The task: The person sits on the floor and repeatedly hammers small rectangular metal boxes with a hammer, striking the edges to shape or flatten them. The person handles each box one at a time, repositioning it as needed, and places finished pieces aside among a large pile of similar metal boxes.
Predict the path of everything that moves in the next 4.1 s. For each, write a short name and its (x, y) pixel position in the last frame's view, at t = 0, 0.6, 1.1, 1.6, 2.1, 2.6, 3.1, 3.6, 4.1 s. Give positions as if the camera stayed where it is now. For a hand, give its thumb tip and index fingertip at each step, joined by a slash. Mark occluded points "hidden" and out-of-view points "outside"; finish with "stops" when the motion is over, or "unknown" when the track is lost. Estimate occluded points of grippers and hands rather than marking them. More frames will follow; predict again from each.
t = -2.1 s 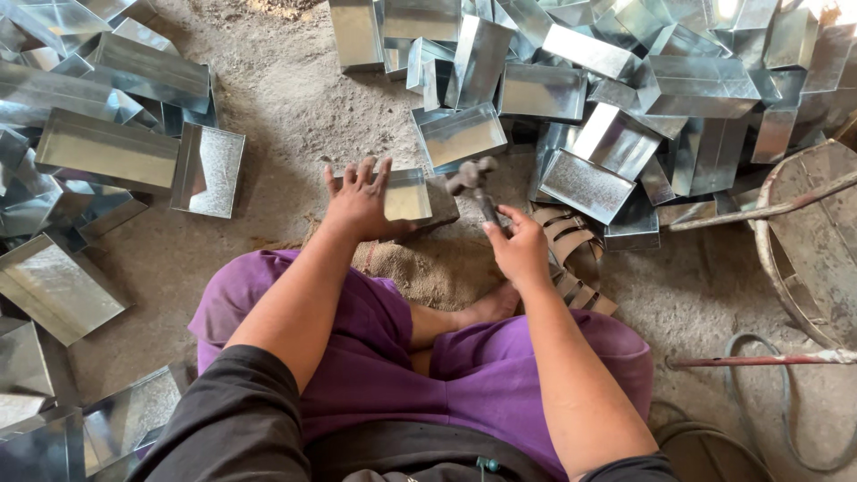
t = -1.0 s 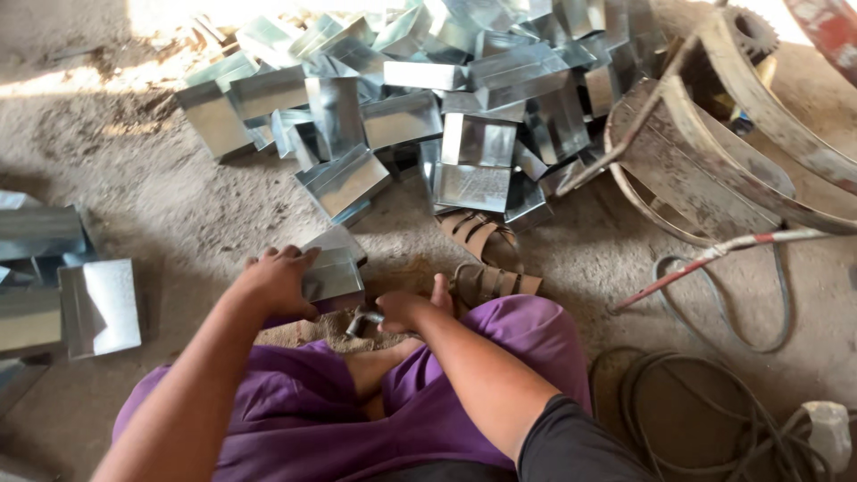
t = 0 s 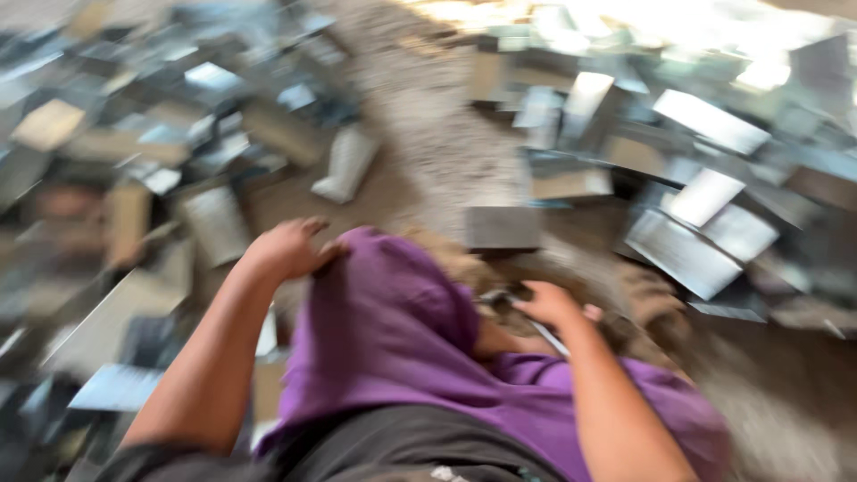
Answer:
ball-peen hammer: (520, 308) (527, 282) (532, 288) (627, 209) (626, 198) (573, 200) (558, 208) (622, 204) (566, 141)
small rectangular metal box: hidden (265, 316) (329, 172) (482, 184) (495, 188) (499, 191) (499, 191) (526, 198) (536, 200)
left hand: (343, 250)/(322, 222) (262, 298)/(265, 292) (318, 152)/(322, 131) (501, 199)/(531, 167) (497, 192)/(502, 185) (499, 196)/(504, 188) (497, 197)/(507, 188) (502, 205)/(516, 178) (507, 202)/(509, 173)
right hand: (516, 306)/(524, 283) (533, 299)/(544, 272) (539, 308)/(543, 287) (620, 255)/(642, 231) (605, 234)/(614, 217) (573, 242)/(584, 217) (565, 252)/(573, 224) (607, 244)/(636, 216) (575, 192)/(586, 165)

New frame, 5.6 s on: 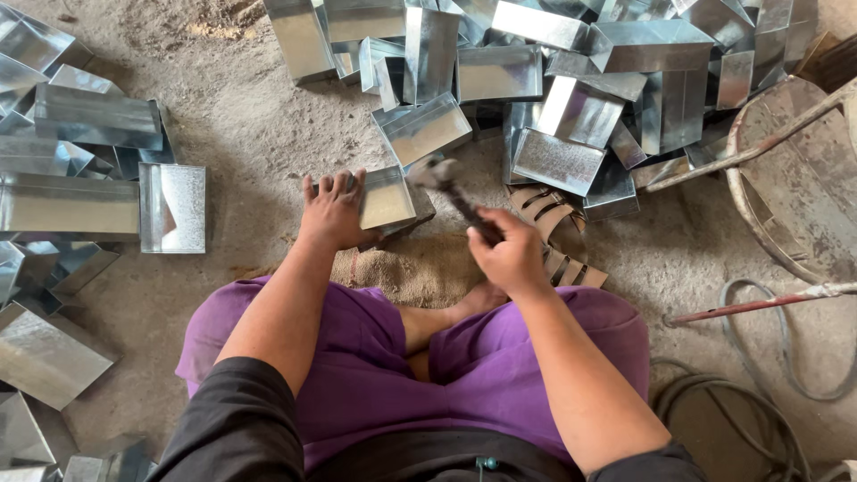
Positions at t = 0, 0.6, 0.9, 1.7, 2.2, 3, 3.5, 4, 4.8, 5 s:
ball-peen hammer: (453, 194) (578, 149) (441, 197) (466, 181) (466, 181) (444, 185) (728, 139) (415, 123) (379, 176) (426, 154)
small rectangular metal box: (367, 202) (351, 221) (350, 225) (359, 211) (353, 211) (342, 206) (404, 205) (407, 203) (401, 200) (403, 198)
left hand: (382, 244)/(357, 166) (362, 209)/(325, 187) (362, 207)/(327, 187) (389, 218)/(351, 171) (328, 205)/(340, 176) (358, 192)/(360, 188) (374, 199)/(369, 190) stops
right hand: (471, 230)/(477, 213) (540, 217)/(554, 202) (459, 232)/(463, 207) (473, 228)/(482, 205) (475, 229)/(484, 205) (458, 227)/(466, 201) (615, 220)/(662, 202) (444, 200)/(450, 169) (415, 205)/(413, 174) (450, 214)/(455, 180)

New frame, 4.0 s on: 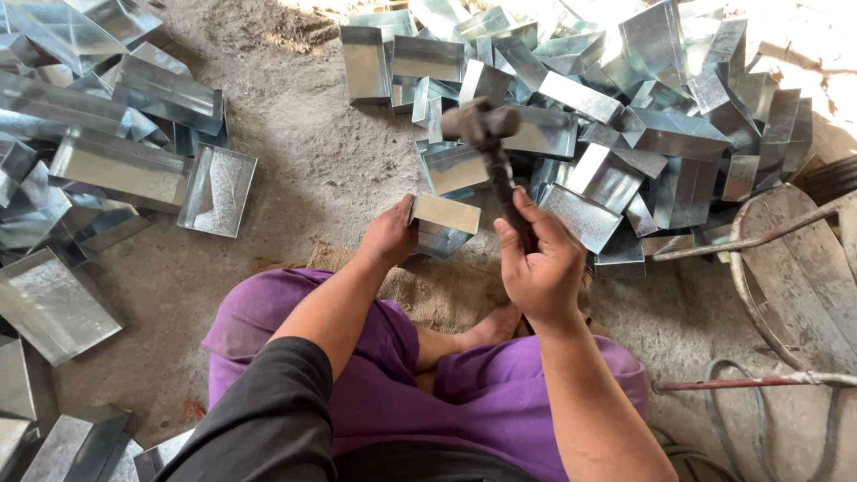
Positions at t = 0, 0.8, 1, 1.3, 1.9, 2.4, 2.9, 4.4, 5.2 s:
ball-peen hammer: (491, 151) (441, 191) (481, 182) (528, 227) (489, 237) (518, 223) (472, 244) (519, 207) (505, 242)
small rectangular metal box: (443, 225) (438, 221) (439, 219) (436, 222) (403, 227) (394, 221) stops
left hand: (414, 217)/(412, 206) (411, 217)/(409, 204) (411, 218)/(408, 205) (411, 211)/(407, 193) (411, 229)/(419, 221) (420, 241)/(402, 187) (396, 268)/(395, 195) (387, 261)/(389, 191) (400, 243)/(397, 193)
right hand: (500, 223)/(513, 197) (467, 224)/(472, 196) (492, 241)/(502, 210) (527, 270)/(538, 249) (503, 274)/(512, 256) (521, 268)/(534, 250) (488, 275)/(495, 254) (513, 255)/(525, 245) (497, 263)/(497, 264)

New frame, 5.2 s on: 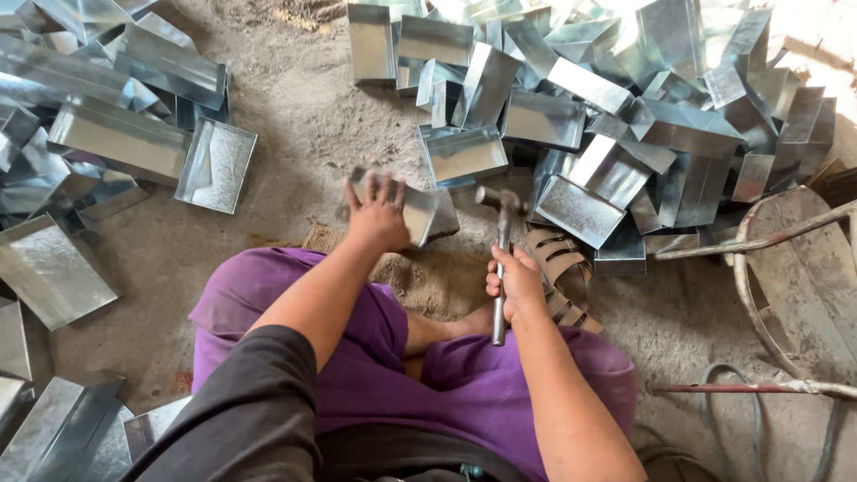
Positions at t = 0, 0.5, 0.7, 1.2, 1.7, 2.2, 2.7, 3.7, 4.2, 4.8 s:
ball-peen hammer: (503, 228) (496, 241) (471, 268) (450, 275) (429, 282) (448, 293) (456, 271) (485, 232) (514, 193) (505, 181)
small rectangular metal box: (392, 208) (383, 221) (384, 220) (442, 257) hidden hidden hidden hidden hidden hidden
small rectangular metal box: (64, 428) (64, 428) hidden hidden hidden hidden outside (281, 209) (388, 190) (387, 182)
left hand: (399, 226)/(397, 176) (397, 269)/(393, 188) (387, 264)/(387, 187) (419, 297)/(471, 220) (565, 192)/(589, 111) (169, 341)/(133, 304) (118, 353)/(75, 359) (284, 172)/(287, 159) (395, 193)/(401, 186) (400, 189)/(405, 175)
right hand: (494, 248)/(495, 249) (485, 259)/(487, 261) (467, 284)/(467, 286) (435, 304)/(436, 303) (441, 305)/(441, 301) (440, 301)/(449, 273) (461, 289)/(468, 265) (486, 270)/(504, 239) (508, 238)/(518, 220) (500, 229)/(516, 206)

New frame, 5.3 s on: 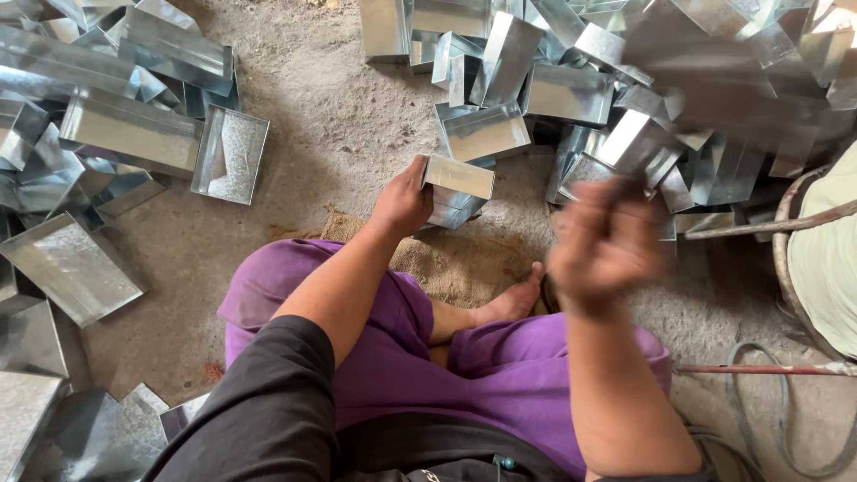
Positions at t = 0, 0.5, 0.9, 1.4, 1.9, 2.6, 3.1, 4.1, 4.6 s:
ball-peen hammer: (676, 120) (571, 156) (507, 195) (515, 192) (485, 214) (538, 205) (491, 212) (570, 199) (610, 177)
small rectangular metal box: (453, 191) (411, 188) (404, 190) (407, 194) (413, 191) (394, 214) (398, 215) (404, 212) (413, 201)
left hand: (428, 184)/(425, 155) (432, 181)/(437, 169) (426, 192)/(440, 178) (433, 200)/(412, 157) (416, 231)/(423, 162) (411, 199)/(380, 179) (421, 205)/(388, 176) (389, 201)/(372, 160) (422, 188)/(421, 186)
right hand: (593, 193)/(597, 182) (567, 221)/(595, 187) (517, 228)/(524, 210) (521, 233)/(535, 212) (507, 252)/(509, 226) (530, 235)/(535, 225) (502, 247)/(511, 231) (548, 229)/(545, 232) (579, 231)/(586, 214)

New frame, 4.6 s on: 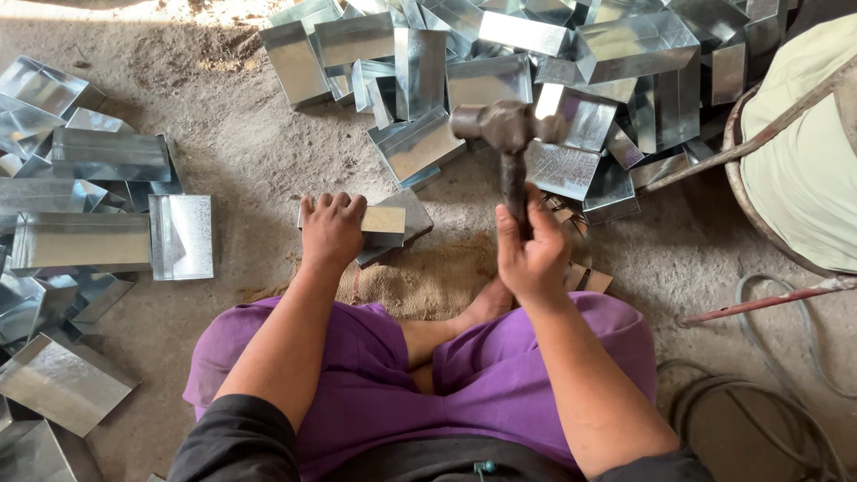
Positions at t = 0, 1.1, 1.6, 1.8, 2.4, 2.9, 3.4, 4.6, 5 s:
ball-peen hammer: (512, 154) (382, 174) (526, 121) (471, 181) (453, 189) (432, 212) (593, 217) (447, 195) (452, 190)
small rectangular metal box: (354, 225) (398, 221) (363, 219) (368, 222) (356, 226) (359, 223) (350, 245) (351, 216) (370, 191)
left hand: (357, 210)/(358, 208) (375, 216)/(369, 214) (349, 213)/(359, 205) (355, 215)/(365, 204) (383, 239)/(345, 190) (373, 267)/(346, 194) (352, 234)/(323, 211) (381, 244)/(343, 178) (384, 236)/(332, 159)
right hand: (499, 215)/(502, 196) (416, 214)/(418, 189) (511, 194)/(522, 169) (476, 223)/(483, 204) (470, 229)/(479, 208) (458, 245)/(461, 223) (488, 241)/(500, 217) (460, 235)/(464, 226) (462, 236)/(465, 226)

